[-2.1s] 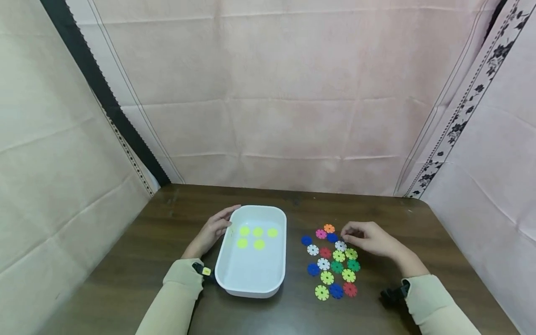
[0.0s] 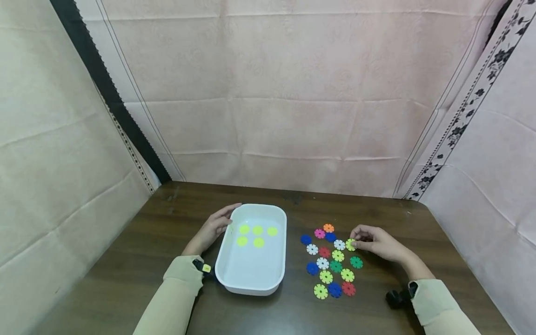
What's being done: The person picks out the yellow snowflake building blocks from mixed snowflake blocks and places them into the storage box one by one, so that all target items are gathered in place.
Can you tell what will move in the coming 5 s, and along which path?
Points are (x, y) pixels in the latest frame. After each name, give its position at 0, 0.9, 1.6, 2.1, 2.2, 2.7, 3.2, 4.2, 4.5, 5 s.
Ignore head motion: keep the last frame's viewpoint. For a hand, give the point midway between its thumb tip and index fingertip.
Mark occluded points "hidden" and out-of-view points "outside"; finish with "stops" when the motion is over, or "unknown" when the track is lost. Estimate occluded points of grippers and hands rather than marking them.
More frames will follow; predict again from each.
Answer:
yellow snowflake block: (351, 245) (289, 225) (270, 242) (273, 242) stops
right hand: (350, 242) (287, 221) (265, 239) (265, 240) (265, 241) (264, 239) (263, 234) (299, 238) (310, 245) (330, 254)

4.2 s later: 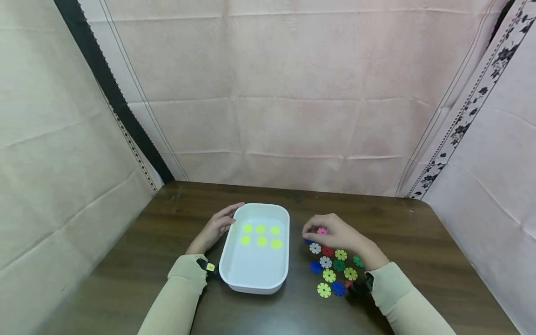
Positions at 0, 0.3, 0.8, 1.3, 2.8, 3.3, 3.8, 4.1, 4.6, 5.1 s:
yellow snowflake block: (341, 254) (341, 254) (341, 254) (340, 254) (340, 252) (327, 242) (299, 233) (277, 235) (251, 252) (244, 253)
right hand: (303, 237) (313, 244) (333, 253) (337, 255) (338, 250) (325, 242) (296, 232) (273, 236) (248, 250) (243, 249)

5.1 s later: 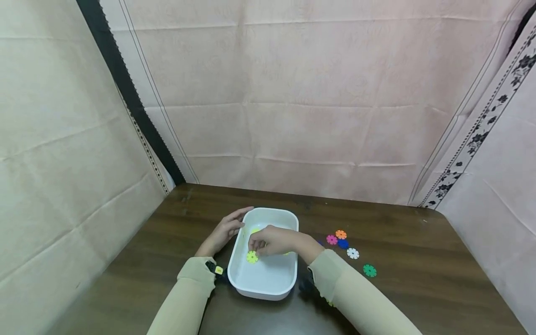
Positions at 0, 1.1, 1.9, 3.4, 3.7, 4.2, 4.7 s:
right hand: (251, 253) (256, 251) (263, 244) (358, 251) (356, 266) (363, 281) (365, 277)

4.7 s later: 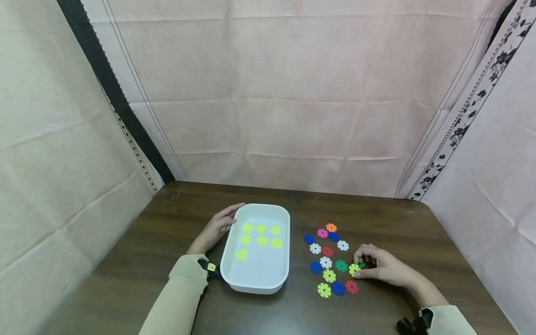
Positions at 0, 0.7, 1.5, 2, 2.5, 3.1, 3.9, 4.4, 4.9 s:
yellow snowflake block: (354, 270) (356, 257) (323, 236) (279, 237) (261, 252) (261, 255) stops
right hand: (355, 268) (355, 258) (322, 235) (278, 238) (258, 250) (256, 251) (257, 248) (257, 242) (290, 243)

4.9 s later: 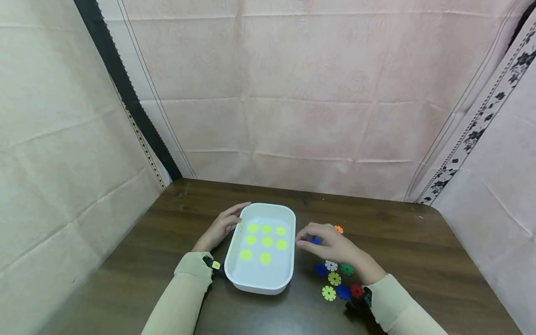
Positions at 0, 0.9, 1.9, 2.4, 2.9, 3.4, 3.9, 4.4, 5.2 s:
yellow snowflake block: (329, 293) (329, 293) (330, 288) (329, 286) (330, 280) (328, 273) (305, 252) (280, 255) (283, 257)
right hand: (296, 244) (328, 296) (326, 289) (327, 285) (328, 279) (325, 271) (303, 250) (274, 251) (275, 254)

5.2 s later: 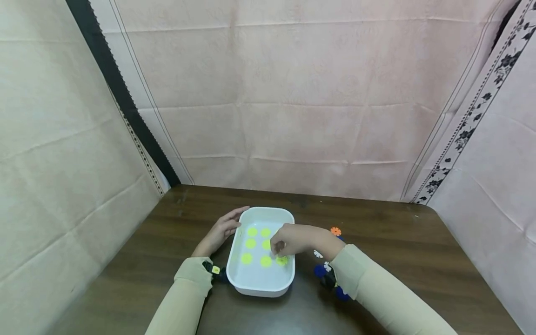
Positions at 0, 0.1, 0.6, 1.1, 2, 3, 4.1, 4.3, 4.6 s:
right hand: (274, 257) (273, 256) (270, 256) (270, 251) (294, 247) (330, 279) (330, 281) (330, 280) (330, 276)

